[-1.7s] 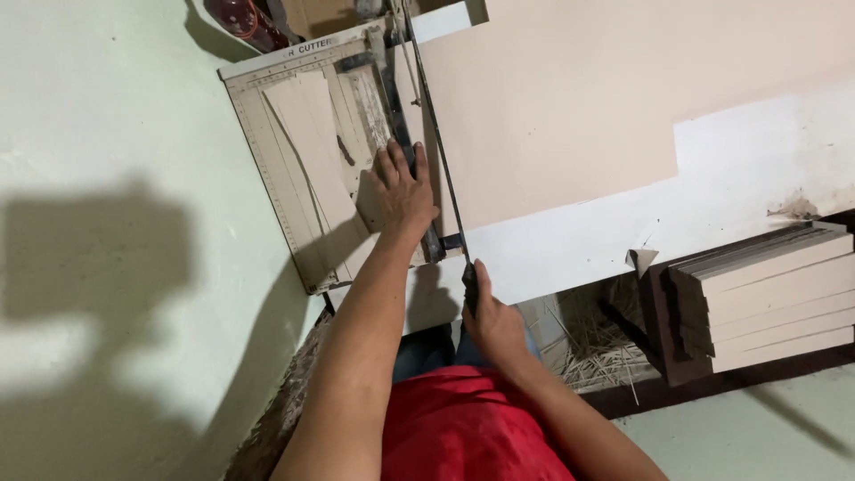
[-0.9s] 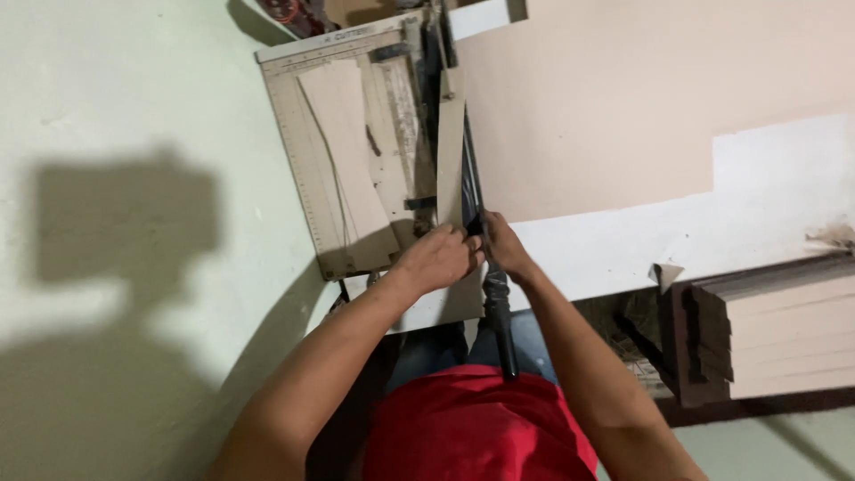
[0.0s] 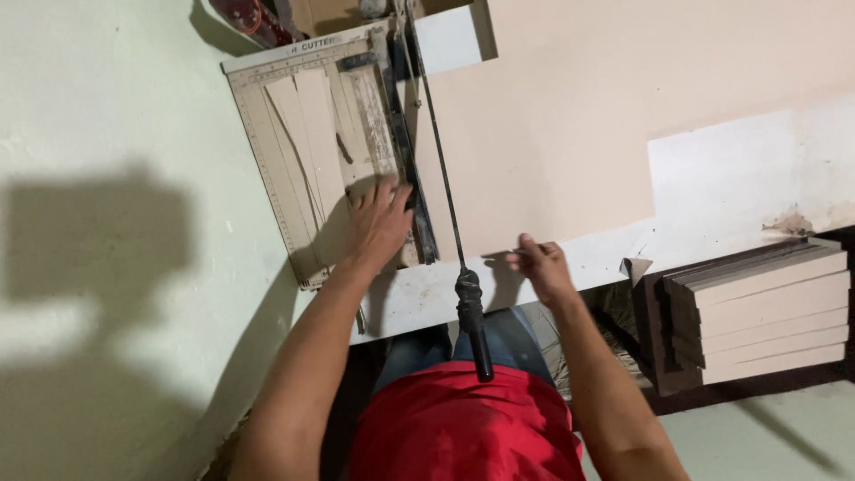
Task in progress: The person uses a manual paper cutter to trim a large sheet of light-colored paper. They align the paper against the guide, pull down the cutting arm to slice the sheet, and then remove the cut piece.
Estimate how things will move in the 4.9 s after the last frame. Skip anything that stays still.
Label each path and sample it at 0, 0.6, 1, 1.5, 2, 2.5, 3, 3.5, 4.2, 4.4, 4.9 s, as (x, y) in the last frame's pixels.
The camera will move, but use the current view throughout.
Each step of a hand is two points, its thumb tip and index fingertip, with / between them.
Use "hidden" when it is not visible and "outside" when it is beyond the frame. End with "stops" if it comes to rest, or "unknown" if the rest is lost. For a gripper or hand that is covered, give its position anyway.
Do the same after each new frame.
paper cutter arm with black handle: (468, 285) (468, 285) (463, 266) (466, 282) (466, 282) (466, 282) (467, 269) (469, 283) stops
beige paper sheet: (537, 154) (539, 122) (539, 122) (539, 122) (525, 136) (530, 126) (530, 126) (530, 126) (509, 143) (506, 128) (506, 130)
pile of beige paper strips: (310, 160) (310, 160) (310, 160) (310, 160) (310, 160) (310, 160) (310, 160) (310, 160) (310, 160) (310, 160) (307, 143)
beige paper strip: hidden hidden (424, 137) (416, 152) (292, 168) (295, 176) (295, 176) (295, 176) (295, 176) (295, 176) hidden
beige paper strip: hidden hidden hidden hidden hidden hidden (423, 132) (432, 151) (350, 166) (346, 158) (337, 147)
left hand: (411, 211)/(407, 190) (450, 219)/(415, 152) (431, 217)/(418, 151) (432, 249)/(436, 243) (368, 252)/(370, 237) (437, 222)/(417, 157) (441, 222)/(421, 151) (438, 216)/(447, 217) (391, 279)/(387, 280) (389, 236)/(374, 215) (348, 165)/(308, 139)
right hand: (523, 234)/(527, 249) (483, 273)/(486, 238) (461, 300)/(469, 255) (528, 221)/(535, 223) (508, 221)/(502, 235) (480, 244)/(488, 247) (463, 309)/(476, 257) (531, 225)/(536, 226) (516, 228)/(514, 240) (513, 212)/(506, 229) (512, 213)/(508, 231)

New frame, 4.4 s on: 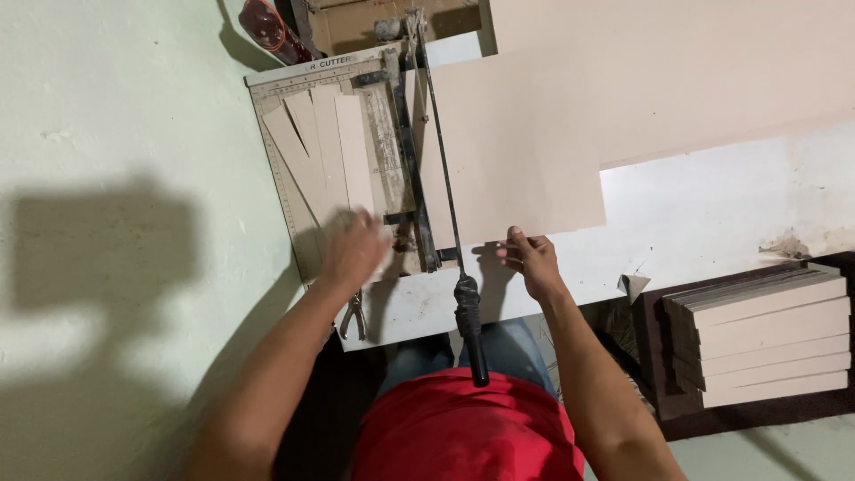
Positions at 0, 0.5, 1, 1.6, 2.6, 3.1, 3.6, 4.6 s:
beige paper sheet: (508, 144) (507, 145) (508, 144) (508, 145) (511, 139) (512, 145) (537, 186) (492, 148)
pile of beige paper strips: (314, 167) (322, 151) (327, 155) (327, 172) stops
beige paper strip: hidden hidden hidden hidden (431, 162) (431, 160) (434, 193) (333, 167)
left hand: (393, 243)/(380, 222) (358, 175)/(321, 148) (359, 173)/(326, 139) (436, 231)/(420, 176) (442, 244)/(426, 263) (427, 225)/(451, 216) (460, 278)/(462, 276) (441, 221)/(426, 160)
right hand: (513, 225)/(506, 241) (512, 225)/(507, 242) (511, 224)/(502, 241) (470, 307)/(485, 254) (535, 218)/(543, 229) (543, 216)/(550, 231) (577, 252)/(583, 267) (505, 224)/(498, 251)

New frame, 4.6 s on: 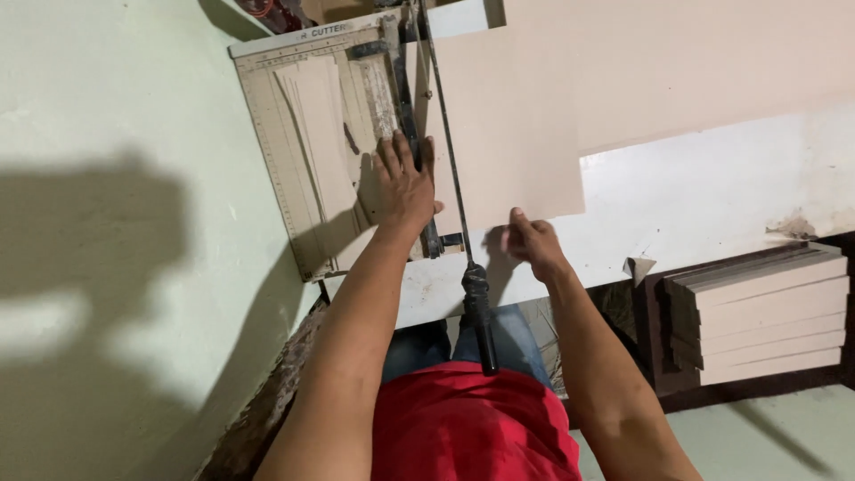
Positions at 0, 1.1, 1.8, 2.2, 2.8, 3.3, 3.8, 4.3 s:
beige paper sheet: (498, 127) (511, 127) (486, 129) (491, 125) (491, 125) (494, 121) (492, 121) (478, 155)
beige paper strip: hidden (429, 140) (330, 148) (330, 148) (330, 148) hidden hidden hidden
beige paper strip: hidden hidden hidden hidden (433, 120) (377, 171) (328, 152) (328, 155)
left hand: (445, 206)/(429, 141) (433, 202)/(444, 198) (440, 206)/(426, 146) (441, 212)/(426, 144) (447, 217)/(445, 162) (411, 258)/(411, 271) (378, 244)/(384, 239) (426, 193)/(421, 156)
right hand: (511, 208)/(504, 236) (521, 245)/(513, 250) (502, 211)/(495, 230) (456, 285)/(477, 246) (458, 311)/(492, 253) (536, 189)/(568, 165) (552, 169)/(544, 155) (522, 198)/(529, 176)

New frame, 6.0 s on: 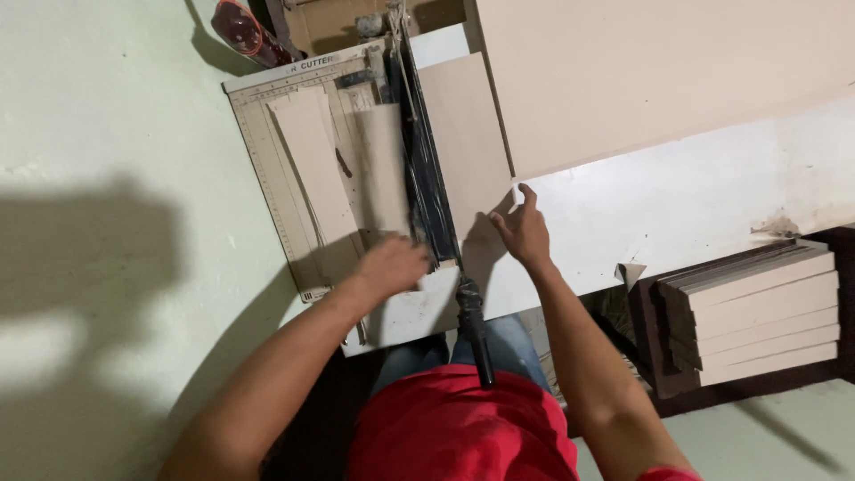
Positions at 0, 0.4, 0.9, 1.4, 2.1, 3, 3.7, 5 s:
beige paper sheet: (468, 147) (463, 178) (454, 154) (454, 154) (454, 146) (456, 143) (434, 156) (451, 153)
beige paper strip: (385, 176) (331, 169) (332, 176) (332, 176) hidden hidden hidden hidden
beige paper strip: hidden hidden hidden (420, 156) (342, 179) (321, 166) (322, 175) hidden
left hand: (412, 264)/(410, 273) (390, 226)/(393, 208) (431, 227)/(413, 162) (430, 226)/(414, 160) (401, 264)/(402, 265) (360, 228)/(321, 186) (421, 214)/(403, 163) (422, 203)/(431, 202)
right hand: (496, 215)/(520, 189) (502, 231)/(505, 210) (486, 228)/(495, 204) (464, 309)/(472, 269) (433, 185)/(428, 208) (465, 200)/(495, 187) (451, 192)/(464, 173) (473, 263)/(476, 255)

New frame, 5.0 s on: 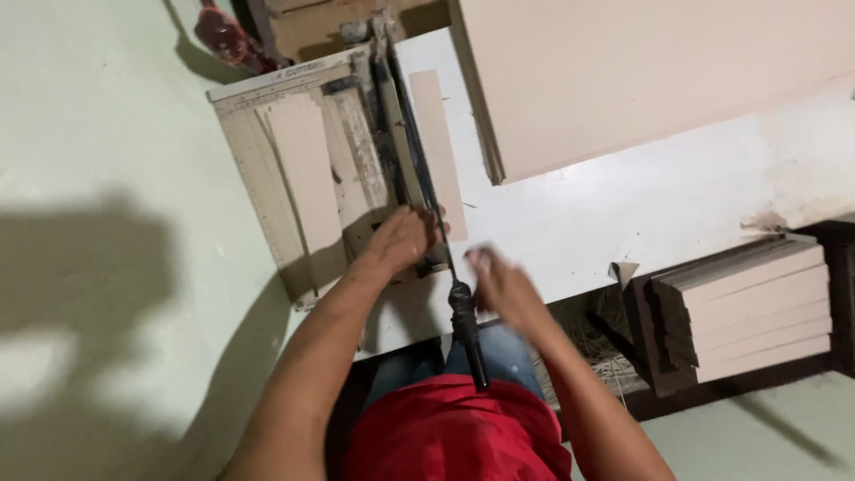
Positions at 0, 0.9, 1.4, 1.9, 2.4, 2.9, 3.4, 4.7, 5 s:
beige paper sheet: (438, 154) (436, 161) (410, 156) (405, 150) (405, 150) (352, 179) (305, 165) hidden hidden
long beige paper sheet: (661, 67) (661, 67) (661, 67) (661, 67) (661, 67) (661, 67) (661, 67) (717, 54) (676, 106)
beige paper strip: (405, 154) (304, 151) (288, 167) (288, 167) (288, 167) hidden hidden hidden hidden
left hand: (411, 205)/(420, 203) (331, 195)/(276, 158) (407, 207)/(390, 152) (419, 229)/(400, 167) (421, 225)/(412, 171) (391, 257)/(388, 263) (347, 204)/(287, 191) (326, 213)/(278, 211) (335, 224)/(286, 204)
right hand: (462, 263)/(466, 255) (454, 199)/(458, 180) (439, 191)/(429, 179) (440, 319)/(463, 260) (435, 334)/(460, 276) (506, 325)/(502, 293) (574, 222)/(585, 213) (574, 210)/(584, 215) (533, 239)/(543, 248)

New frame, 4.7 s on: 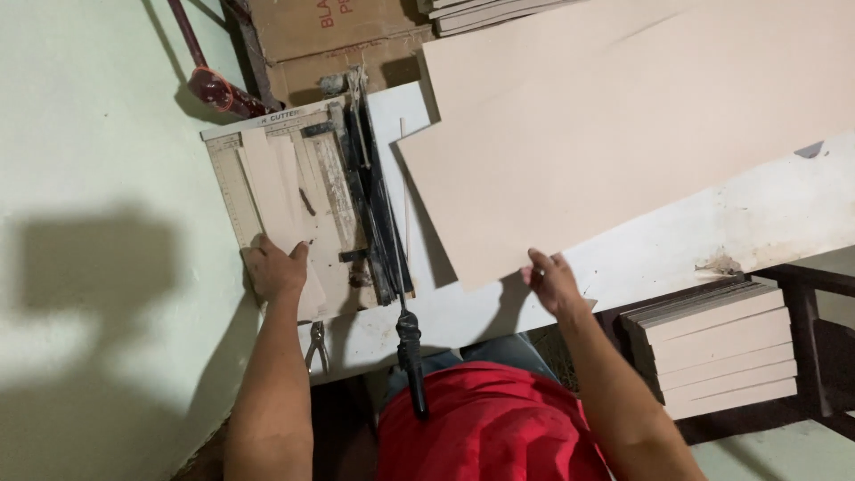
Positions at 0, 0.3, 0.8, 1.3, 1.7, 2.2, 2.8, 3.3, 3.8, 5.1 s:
long beige paper sheet: (635, 120) (602, 163) (553, 156) (535, 164) (524, 166) (524, 166) (568, 155) (553, 156) (542, 158) (578, 145)
beige paper strip: hidden hidden hidden hidden hidden (374, 180) (307, 203) (277, 210) stops
left hand: (301, 240)/(258, 237) (306, 251)/(263, 232) (391, 246)/(371, 197) (391, 248)/(372, 196) (386, 250)/(370, 198) (386, 252)/(371, 195) (344, 284)/(347, 288) (363, 241)/(358, 205) (390, 256)/(373, 195) (365, 242)/(357, 253)
right hand: (531, 247)/(542, 252) (494, 273)/(504, 281) (459, 257)/(457, 266) (458, 255)/(455, 267) (441, 287)/(444, 290) (407, 343)/(420, 297) (502, 237)/(513, 253) (465, 246)/(461, 264) (393, 347)/(415, 290) (507, 235)/(512, 246)

